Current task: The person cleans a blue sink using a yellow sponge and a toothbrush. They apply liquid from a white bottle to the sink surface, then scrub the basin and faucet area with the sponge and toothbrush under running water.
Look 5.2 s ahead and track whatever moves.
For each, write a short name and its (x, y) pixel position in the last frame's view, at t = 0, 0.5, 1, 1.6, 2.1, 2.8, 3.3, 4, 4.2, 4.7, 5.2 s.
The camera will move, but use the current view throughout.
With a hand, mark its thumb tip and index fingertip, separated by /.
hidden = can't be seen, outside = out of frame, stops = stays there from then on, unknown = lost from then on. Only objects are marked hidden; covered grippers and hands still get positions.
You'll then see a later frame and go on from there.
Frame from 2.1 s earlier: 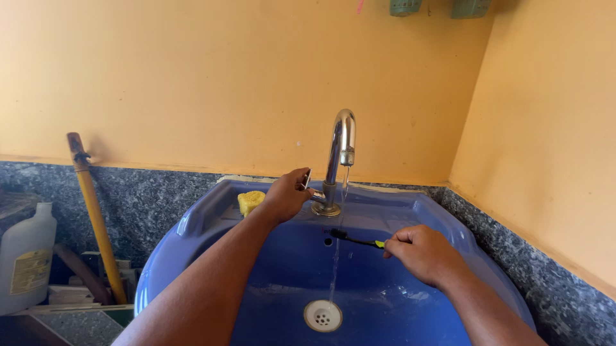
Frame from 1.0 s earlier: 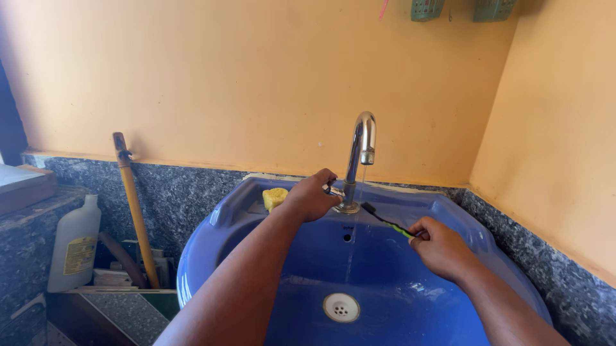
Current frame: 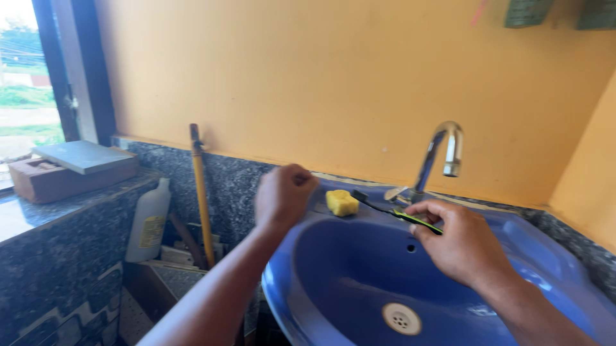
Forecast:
black and green toothbrush: (399, 214) (539, 274) (587, 314) (502, 231) (488, 248) (521, 257) (535, 218) (463, 245) (446, 240) (437, 241) (456, 241)
white bottle with yellow label: (149, 222) (206, 186) (219, 172) (357, 187) (424, 194) (457, 185) (449, 245) (429, 272) (418, 268) stops
chrome faucet handle: (398, 194) (398, 194) (398, 194) (398, 194) (398, 194) (398, 194) (398, 194) (398, 194) (400, 198) (387, 200) (382, 199)
left hand: (316, 181)/(310, 179) (203, 207)/(185, 193) (216, 201)/(199, 200) (318, 210)/(324, 174) (417, 212)/(409, 212) (455, 199)/(449, 200) (411, 273)/(393, 249) (360, 223)/(352, 209) (377, 198)/(370, 198) (380, 193)/(377, 193) (433, 253)/(404, 237)
right hand: (410, 228)/(413, 213) (560, 305)/(544, 270) (604, 340)/(580, 305) (518, 251)/(516, 236) (508, 262)/(499, 252) (541, 275)/(529, 266) (518, 225)/(525, 250) (426, 260)/(432, 261) (411, 259)/(421, 251) (406, 262)/(414, 259) (435, 230)/(433, 248)

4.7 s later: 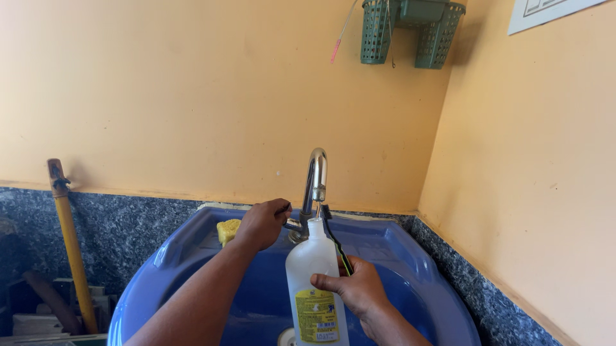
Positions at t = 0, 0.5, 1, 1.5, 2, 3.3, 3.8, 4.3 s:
black and green toothbrush: (342, 254) (358, 251) (428, 252) (429, 253) (386, 262) hidden (463, 282) (406, 263)
white bottle with yellow label: (317, 286) (325, 292) (330, 219) (369, 212) (371, 294) (42, 266) (17, 290) outside
chrome faucet handle: (288, 220) (322, 231) stops
left hand: (290, 210)/(288, 210) (330, 269)/(310, 254) (344, 228)/(344, 213) (363, 234)/(364, 218) (322, 251)/(318, 233) (72, 255)/(40, 253) (27, 294)/outside outside
right hand: (313, 279)/(323, 274) (338, 243)/(340, 261) (421, 263)/(426, 255) (421, 265)/(424, 255) (392, 280)/(394, 256) (425, 291)/(425, 277) (429, 286)/(433, 273) (422, 283)/(428, 274)

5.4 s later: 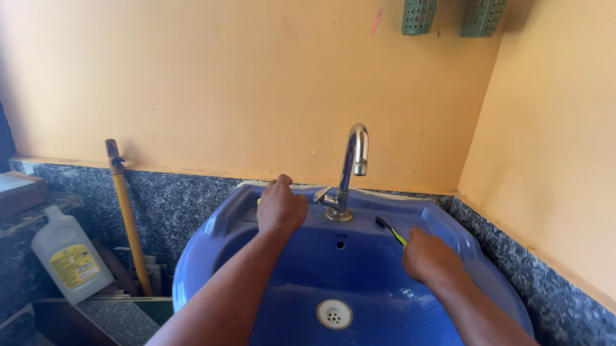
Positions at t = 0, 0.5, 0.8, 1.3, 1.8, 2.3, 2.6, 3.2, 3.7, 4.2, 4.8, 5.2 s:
black and green toothbrush: (398, 236) (405, 244) (399, 238) (393, 240) (376, 236) (385, 232) (408, 234) (387, 281) (402, 240) (371, 230) (404, 233) (391, 235)
left hand: (299, 195)/(288, 181) (310, 203)/(298, 185) (307, 206)/(296, 190) (307, 206)/(297, 197) (292, 202)/(293, 192) (301, 212)/(299, 200) (299, 215)/(299, 203) (302, 222)/(301, 213) (301, 218)/(298, 209) stops
right hand: (410, 247)/(414, 246) (415, 259)/(418, 256) (415, 251)/(416, 243) (405, 252)/(404, 249) (392, 249)/(387, 241) (404, 249)/(389, 232) (420, 250)/(408, 237) (412, 280)/(391, 277) (420, 257)/(406, 246) (392, 249)/(378, 236) (416, 249)/(409, 243) (402, 252)/(394, 237)

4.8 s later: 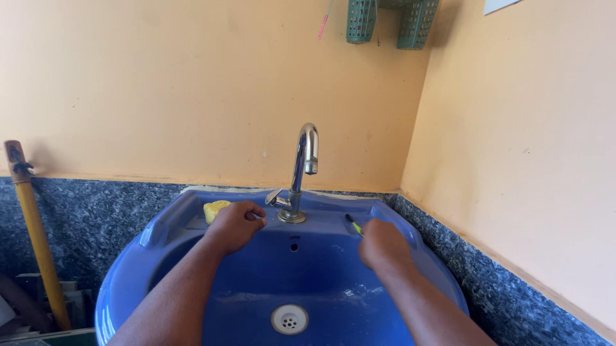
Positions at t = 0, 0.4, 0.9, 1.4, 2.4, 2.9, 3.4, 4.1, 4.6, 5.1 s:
black and green toothbrush: (358, 229) (346, 231) (361, 240) (368, 239) (365, 230) (379, 227) (384, 238) (360, 240) (355, 239) (354, 239)
yellow sponge: (215, 210) (215, 210) (215, 210) (215, 210) hidden hidden hidden hidden (237, 213) (226, 190)
left hand: (264, 223)/(260, 216) (266, 221)/(260, 211) (262, 217)/(255, 210) (231, 196)/(224, 191) (237, 197)/(232, 196) (243, 199)/(238, 198) (244, 198)/(239, 200) (243, 199)/(237, 200) (232, 204)/(221, 190) (207, 186)/(201, 172)
right hand: (369, 242)/(363, 238) (356, 246)/(349, 232) (365, 261)/(363, 237) (386, 257)/(370, 242) (382, 247)/(368, 233) (389, 238)/(384, 228) (393, 253)/(392, 241) (371, 253)/(357, 239) stops

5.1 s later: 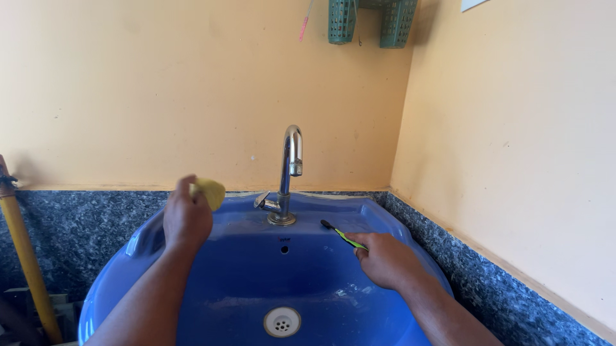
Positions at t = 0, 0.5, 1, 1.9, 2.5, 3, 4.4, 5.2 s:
black and green toothbrush: (346, 238) (358, 233) (367, 231) (340, 227) (336, 221) (352, 228) (324, 233) (260, 228)
yellow sponge: (209, 194) (211, 189) (194, 185) (198, 185) (202, 187) (204, 186) (198, 184) (162, 174)
left hand: (197, 190)/(191, 177) (218, 184)/(202, 187) (200, 183)/(177, 190) (205, 187)/(180, 190) (209, 190)/(185, 192) (210, 189)/(184, 190) (203, 184)/(173, 179) (166, 175)/(138, 169)
right hand: (360, 253)/(347, 237) (378, 251)/(362, 235) (377, 248)/(363, 230) (362, 239)/(348, 228) (351, 233)/(339, 222) (364, 238)/(353, 229) (340, 240)/(333, 230) (273, 238)/(270, 235)

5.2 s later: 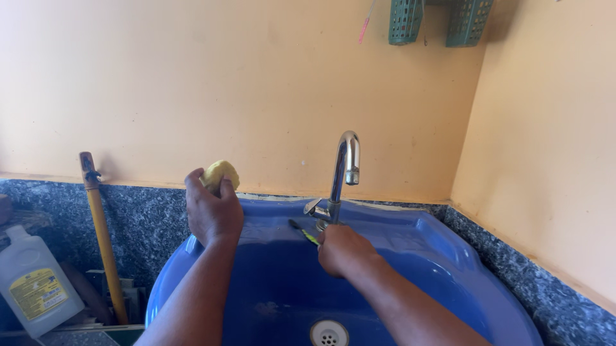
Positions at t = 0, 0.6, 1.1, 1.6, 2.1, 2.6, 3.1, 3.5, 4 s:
black and green toothbrush: (311, 237) (317, 236) (302, 238) (307, 244) (320, 244) (328, 235) (326, 235) (318, 235) (318, 236)
yellow sponge: (220, 177) (227, 179) (236, 181) (238, 182) (233, 181) (234, 182) (223, 181) (202, 180) (179, 183)
left hand: (225, 178)/(200, 171) (233, 183)/(211, 176) (241, 182)/(219, 177) (245, 183)/(222, 178) (240, 182)/(217, 178) (241, 188)/(218, 178) (230, 186)/(209, 179) (210, 183)/(185, 183) (186, 182)/(160, 188)
right hand: (324, 250)/(320, 246) (334, 250)/(323, 227) (321, 255)/(308, 243) (325, 264)/(314, 245) (337, 263)/(323, 244) (348, 258)/(332, 238) (339, 255)/(328, 234) (329, 252)/(320, 235) (329, 252)/(320, 234)

